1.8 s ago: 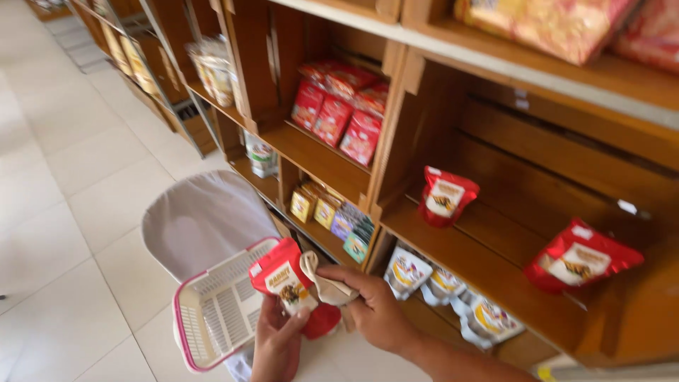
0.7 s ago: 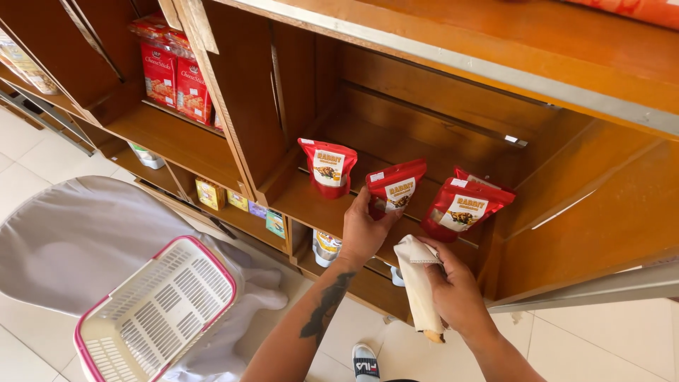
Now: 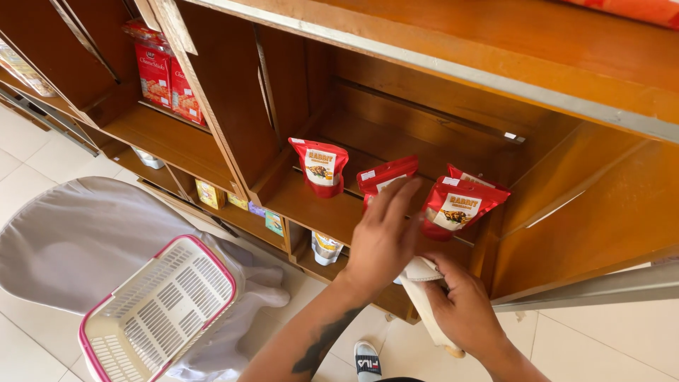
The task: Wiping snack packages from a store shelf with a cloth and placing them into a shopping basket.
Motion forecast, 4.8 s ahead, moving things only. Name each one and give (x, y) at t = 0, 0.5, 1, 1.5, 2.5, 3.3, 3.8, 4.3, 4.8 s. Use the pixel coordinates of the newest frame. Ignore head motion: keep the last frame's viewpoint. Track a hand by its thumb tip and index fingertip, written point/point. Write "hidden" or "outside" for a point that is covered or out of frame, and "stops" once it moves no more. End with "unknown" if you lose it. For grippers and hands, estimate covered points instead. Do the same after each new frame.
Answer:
cream and brown-spotted cloth: (426, 297) (436, 301) (406, 265) (225, 266) (224, 327) (490, 266) (484, 257) (417, 263) (332, 242)
red Rabbit snack pouch: (458, 209) (456, 210) (306, 269) (208, 317) (147, 366) (388, 242) (454, 220) (432, 230) (432, 230)
left hand: (413, 211)/(404, 181) (444, 205)/(439, 187) (270, 256)/(278, 242) (147, 320)/(158, 301) (69, 374)/(70, 358) (363, 228)/(374, 217) (439, 207)/(446, 195) (349, 262)/(352, 248) (292, 256)/(300, 243)
right hand: (425, 277)/(420, 254) (435, 287)/(429, 269) (422, 282)/(405, 250) (258, 291)/(202, 275) (241, 335)/(199, 324) (497, 252)/(502, 227) (505, 253)/(505, 228) (413, 285)/(395, 251) (321, 256)/(303, 228)

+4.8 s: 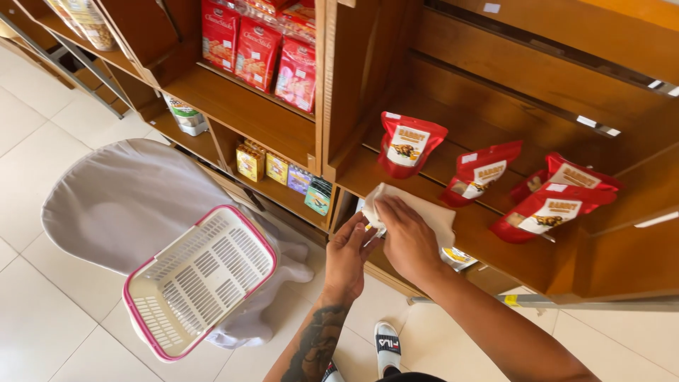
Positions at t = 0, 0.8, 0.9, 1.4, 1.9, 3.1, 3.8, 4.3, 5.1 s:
cream and brown-spotted cloth: (408, 215) (407, 219) (430, 224) (311, 212) (285, 245) outside (294, 222) (206, 248) (227, 225)
red CheeseSticks box: hidden hidden hidden outside outside outside (246, 210) (235, 204) (206, 215)
left hand: (360, 227)/(364, 215) (319, 204)/(353, 199) (326, 202)/(353, 198) (294, 216)/(319, 208) (265, 220)/(294, 208) outside (230, 220)/(239, 185) (171, 226)/(212, 206) (145, 228)/(192, 203)
right hand: (395, 229)/(380, 199) (412, 248)/(385, 214) (425, 244)/(405, 210) (341, 233)/(325, 203) (301, 242)/(293, 223) outside (289, 209)/(285, 176) (225, 249)/(194, 227) (245, 233)/(210, 208)

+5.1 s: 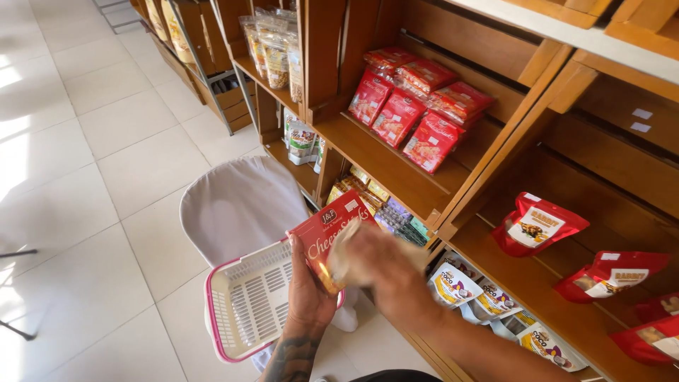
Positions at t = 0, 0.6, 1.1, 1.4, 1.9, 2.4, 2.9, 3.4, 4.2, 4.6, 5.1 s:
cream and brown-spotted cloth: (366, 255) (325, 268) (304, 281) (323, 248) (352, 291) (340, 276) (339, 287) (329, 265) (296, 257) (313, 308) (319, 286)
red CheeseSticks box: (337, 240) (308, 276) (314, 269) (306, 286) (307, 284) (307, 291) (306, 294) (288, 284) stops
left hand: (294, 237)/(331, 226) (277, 257)/(314, 238) (264, 274)/(299, 251) (278, 279)/(297, 260) (282, 285)/(290, 274) (297, 301)/(296, 298) (299, 297)/(294, 298) (306, 275)/(309, 273) (263, 267)/(267, 263) (291, 281)/(272, 252) (304, 281)/(310, 280)
right hand: (376, 266)/(359, 236) (334, 253)/(340, 210) (308, 294)/(306, 249) (319, 261)/(318, 223) (332, 266)/(321, 257) (340, 271)/(344, 272) (344, 284)/(346, 270) (341, 259)/(339, 247) (327, 234)/(320, 238) (284, 264)/(294, 266) (323, 222)/(317, 217)

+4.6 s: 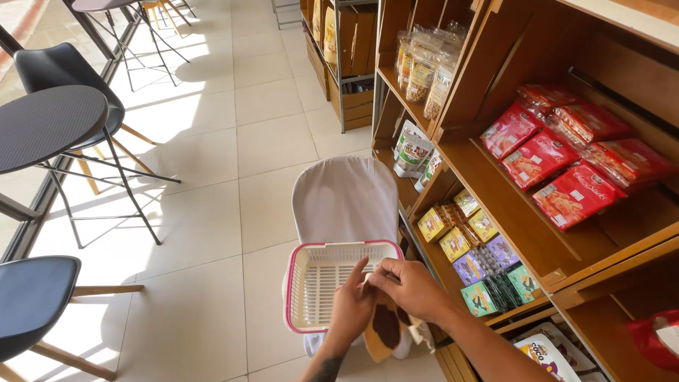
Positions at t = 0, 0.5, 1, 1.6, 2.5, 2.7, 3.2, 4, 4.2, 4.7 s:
cream and brown-spotted cloth: (390, 324) (401, 306) (353, 279) (356, 268) (360, 245) (362, 243) (369, 264) (369, 262) (380, 302) (395, 319)
left hand: (376, 291)/(366, 258) (391, 295)/(395, 297) (333, 245)/(350, 246) (317, 246)/(329, 244) (318, 246)/(317, 237) (307, 229)/(312, 227) (312, 238)/(323, 230) (353, 263)/(360, 248) (358, 270)/(366, 259) (369, 287)/(371, 278)
right hand: (377, 273)/(384, 278) (420, 247)/(415, 241) (419, 236)/(381, 256) (396, 247)/(388, 230) (409, 240)/(407, 227) (418, 219)/(415, 214) (425, 212)/(419, 220) (364, 295)/(359, 273) (380, 268)/(384, 245) (379, 276)/(378, 278)

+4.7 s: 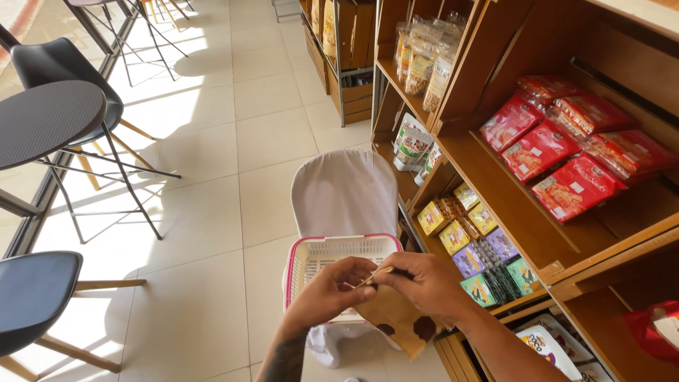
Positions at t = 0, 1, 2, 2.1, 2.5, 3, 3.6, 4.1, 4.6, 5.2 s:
cream and brown-spotted cloth: (398, 313) (438, 266) hidden hidden outside hidden outside (511, 260) (416, 302) (431, 302)
red CheeseSticks box: hidden outside outside outside outside outside (643, 243) (435, 289) (411, 279) (395, 287)
left hand: (371, 281)/(373, 272) (449, 346)/(457, 299) outside unknown
right hand: (381, 270)/(380, 271) (475, 262)/(440, 254) unknown

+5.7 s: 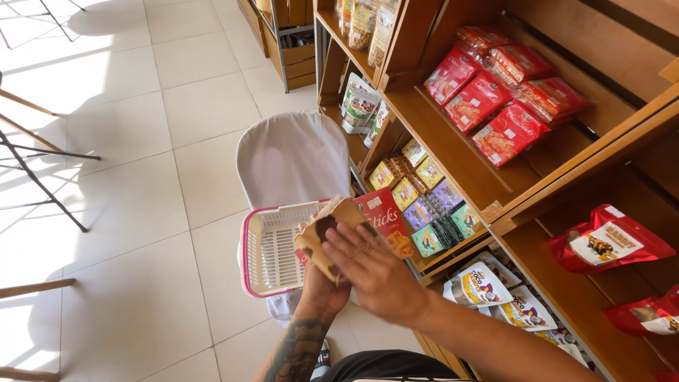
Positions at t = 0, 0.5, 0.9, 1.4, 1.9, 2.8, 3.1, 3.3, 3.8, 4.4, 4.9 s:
cream and brown-spotted cloth: (331, 236) (368, 235) (418, 241) (408, 223) (331, 251) (357, 278) (365, 270) (361, 266) (357, 253) (375, 262) (574, 266)
red CheeseSticks box: (369, 228) (342, 227) (361, 238) (365, 232) (320, 267) (332, 278) (332, 259) (331, 254) (327, 260) (329, 237) hidden
left hand: (312, 234)/(341, 222) (306, 226)/(329, 215) (330, 228)/(343, 219) (329, 233)/(320, 223) (296, 234)/(341, 213) (313, 275)/(319, 276) (318, 269)/(312, 265) (318, 266)/(313, 262) (316, 271)/(307, 268) (368, 263)/(363, 250) (537, 251)/(550, 226)
right hand: (356, 260)/(334, 230) (385, 278)/(366, 243) (411, 225)/(399, 217) (387, 244)/(390, 217) (352, 296)/(325, 262) (346, 289)/(347, 283) (357, 264)/(356, 264) (357, 258)/(357, 259) (358, 252)/(358, 252) (377, 256)/(370, 255) (579, 287)/(585, 264)

